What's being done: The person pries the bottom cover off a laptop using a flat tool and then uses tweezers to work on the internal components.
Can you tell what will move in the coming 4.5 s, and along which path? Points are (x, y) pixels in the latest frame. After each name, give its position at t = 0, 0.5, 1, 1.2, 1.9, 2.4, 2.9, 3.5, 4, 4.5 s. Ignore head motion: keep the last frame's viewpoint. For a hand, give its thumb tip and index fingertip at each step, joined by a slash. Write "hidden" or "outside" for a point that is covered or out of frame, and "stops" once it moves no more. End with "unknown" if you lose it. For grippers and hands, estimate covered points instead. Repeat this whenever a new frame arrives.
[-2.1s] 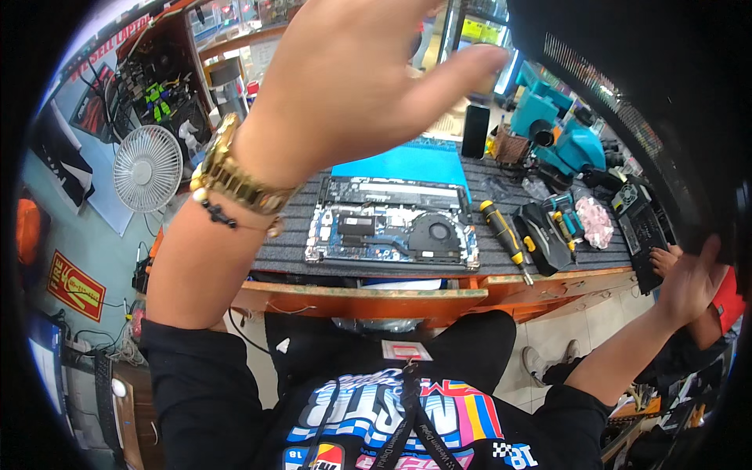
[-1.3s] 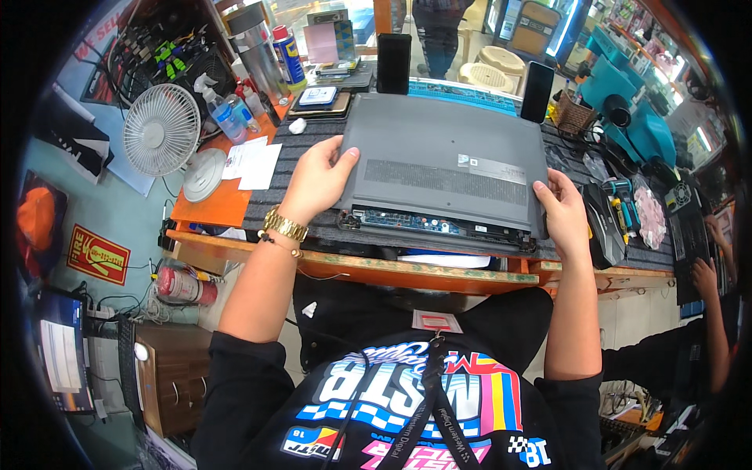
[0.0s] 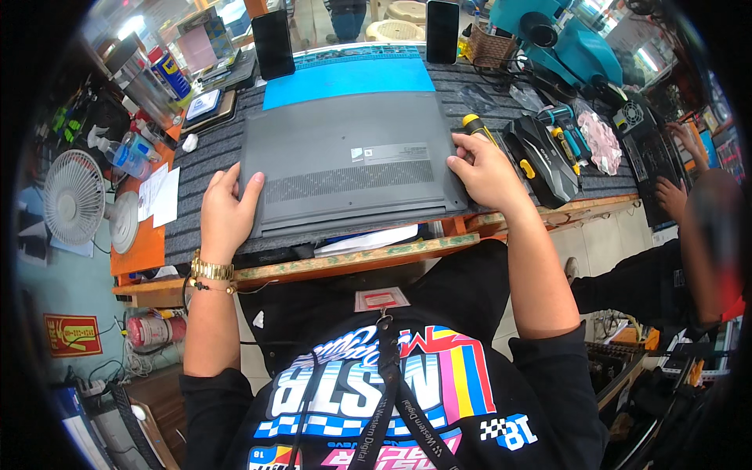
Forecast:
gray laptop bottom cover: (349, 159) (348, 162) (347, 163) (346, 163) (347, 164) (347, 159) (331, 118) (319, 164) (323, 176) (316, 172)
gray laptop: (353, 223) (353, 223) (353, 223) (353, 223) (353, 223) (344, 162) (320, 121) (294, 161) (296, 173) (284, 166)
left hand: (261, 176)/(247, 164) (267, 182)/(239, 160) (303, 199)/(256, 156) (305, 200)/(270, 157) (336, 197)/(289, 153) (274, 148)/(241, 149) (221, 109)/(199, 109) (237, 162)/(183, 143) (284, 170)/(265, 148) (241, 175)/(218, 155)
right hand: (450, 160)/(455, 139) (451, 175)/(457, 147) (434, 191)/(439, 154) (368, 232)/(373, 176) (406, 205)/(439, 149) (416, 144)/(450, 124) (454, 101)/(476, 85) (442, 139)/(454, 100) (379, 158)/(389, 127) (416, 146)/(431, 120)

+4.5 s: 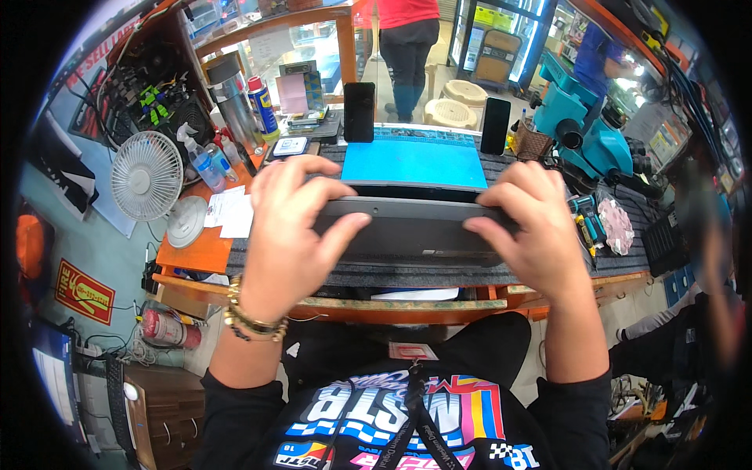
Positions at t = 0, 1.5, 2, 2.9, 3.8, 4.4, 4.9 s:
left hand: (355, 219)/(343, 199) (270, 211)/(275, 191) (279, 188)/(298, 176) (271, 209)/(277, 188) (278, 220)/(276, 208) (281, 222)/(277, 213) (292, 226)/(289, 218)
right hand: (479, 226)/(492, 209) (550, 226)/(553, 213) (560, 216)/(556, 208) (557, 215)/(557, 205) (548, 227)/(550, 217) (537, 234)/(539, 226) (533, 244)/(535, 230)

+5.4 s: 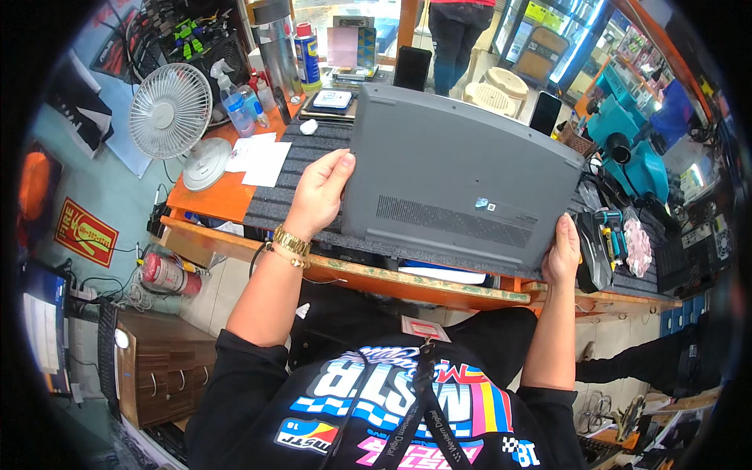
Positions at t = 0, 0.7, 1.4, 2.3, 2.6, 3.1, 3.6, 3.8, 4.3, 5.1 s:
gray laptop bottom cover: (461, 182) (461, 207) (458, 198) (459, 204) (464, 200) (468, 200) (472, 199) (476, 198) stops
gray laptop: (461, 182) (458, 207) (456, 198) (457, 204) (461, 201) (464, 200) (469, 199) (472, 198) stops
left hand: (349, 157)/(363, 163) (379, 198)/(397, 161) (381, 217)/(388, 173) (373, 227)/(395, 183) (386, 231)/(398, 179) (386, 231)/(401, 181) (389, 237)/(402, 182) (379, 232)/(413, 177) (396, 258)/(401, 182) (385, 261)/(393, 177)
right hand: (563, 218)/(549, 208) (552, 220)/(533, 221) (552, 220)/(534, 221) (554, 224)/(536, 221) (556, 224)/(537, 221) (554, 224)/(537, 222) (554, 224)/(536, 222) (554, 224)/(538, 222) (557, 226)/(540, 220) (564, 230)/(545, 223)

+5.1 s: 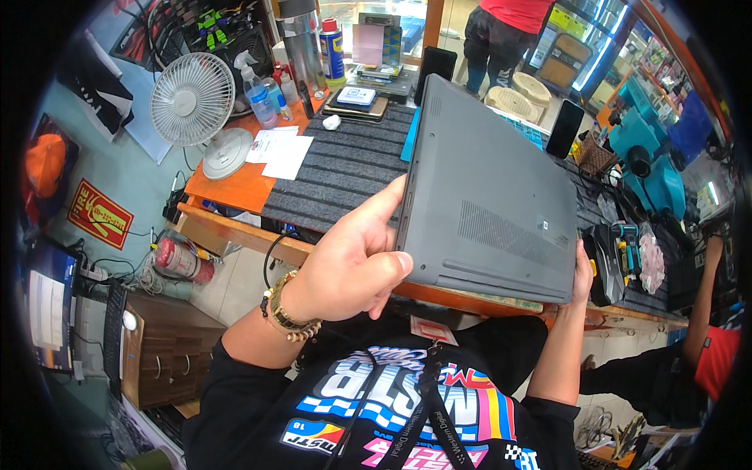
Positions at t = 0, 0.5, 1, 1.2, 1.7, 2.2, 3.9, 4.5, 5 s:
gray laptop bottom cover: (496, 197) (494, 198) (498, 193) (506, 189) (529, 184) (531, 183) (514, 199) (474, 213) (474, 218)
gray laptop: (492, 197) (491, 197) (493, 193) (498, 189) (519, 184) (522, 183) (516, 180) (472, 188) (468, 188)
left hand: (402, 262)/(413, 178) (408, 282)/(411, 175) (412, 285)/(411, 183) (444, 293)/(433, 162) (491, 319)/(470, 162) (493, 317)/(477, 169) (459, 108)/(467, 76) (443, 157)/(468, 121) (460, 154)/(465, 114)
right hand: (579, 241)/(562, 232) (586, 247)/(568, 235) (581, 244)/(564, 232) (573, 238)/(554, 230) (565, 232)/(546, 228) (567, 232)/(548, 229) (575, 157)/(596, 99) (516, 172)/(529, 134) (509, 171)/(504, 130)

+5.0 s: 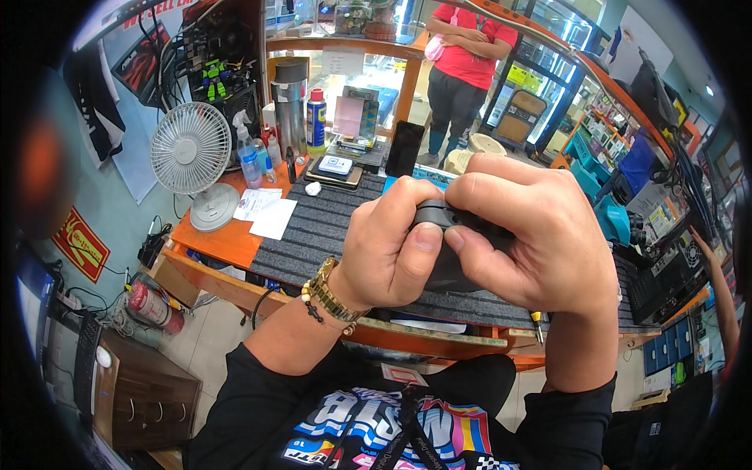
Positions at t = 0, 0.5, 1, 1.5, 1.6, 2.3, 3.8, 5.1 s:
gray laptop bottom cover: (449, 266) (447, 265) (479, 225) (486, 212) (489, 210) (488, 209) (467, 201) (492, 216)
gray laptop: (444, 247) (445, 247) (479, 219) (487, 210) (490, 208) (489, 207) (468, 197) (493, 211)
large yellow and black screwdriver: (536, 317) (536, 317) (536, 317) (536, 317) (536, 317) (545, 283) (525, 285) (525, 285)
left hand: (440, 226)/(441, 198) (439, 231)/(442, 197) (446, 186)/(437, 145) (442, 175)/(431, 113) (440, 172)/(428, 108) (436, 170)/(420, 107) (405, 161)/(390, 102) (449, 190)/(429, 122)
right hand: (470, 235)/(467, 210) (476, 234)/(474, 206) (551, 211)/(561, 202) (541, 295)/(541, 296) (539, 298)/(540, 299) (502, 302)/(518, 297) (566, 296)/(568, 290) (566, 276)/(570, 275)

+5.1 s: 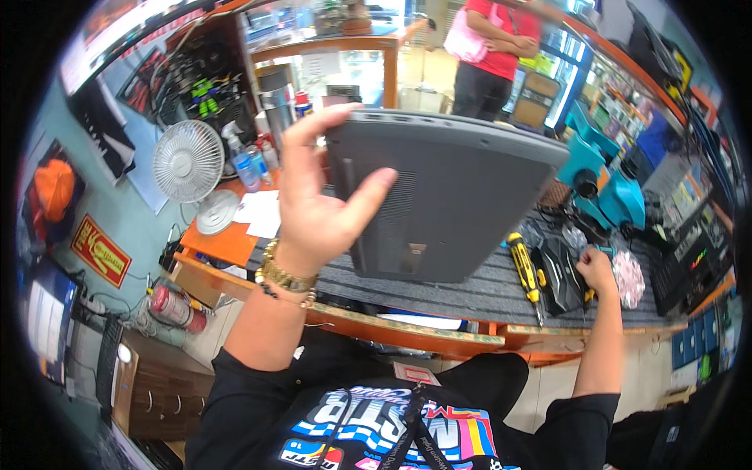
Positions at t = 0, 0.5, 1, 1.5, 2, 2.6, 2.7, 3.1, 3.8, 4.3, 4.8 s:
gray laptop bottom cover: (435, 197) (422, 198) (405, 219) (409, 212) (411, 210) (410, 209) (408, 209) (408, 207) (421, 201) stops
gray laptop: (435, 193) (422, 192) (405, 210) (409, 203) (411, 202) (410, 201) (408, 200) (408, 199) (421, 194) stops
flat metal pry tool: hidden (630, 297) (481, 132) (467, 131) (467, 127) (470, 136) (472, 143) (455, 107) (513, 160) (496, 95) (525, 144)
left hand: (386, 176)/(341, 109) (392, 190)/(344, 121) (386, 205)/(342, 144) (386, 195)/(359, 134) (386, 195)/(360, 134) (384, 192)/(359, 130) (384, 190)/(358, 129) (381, 191)/(368, 133) (381, 188)/(376, 129) (384, 187)/(377, 131) (385, 175)/(376, 122)
right hand: (579, 263)/(583, 262) (622, 287)/(631, 265) (448, 151)/(440, 132) (437, 142)/(429, 127) (434, 140)/(429, 126) (450, 145)/(433, 129) (447, 146)/(433, 133) (438, 127)/(437, 117) (490, 155)/(480, 141) (482, 114)/(485, 111) (498, 146)/(497, 134)

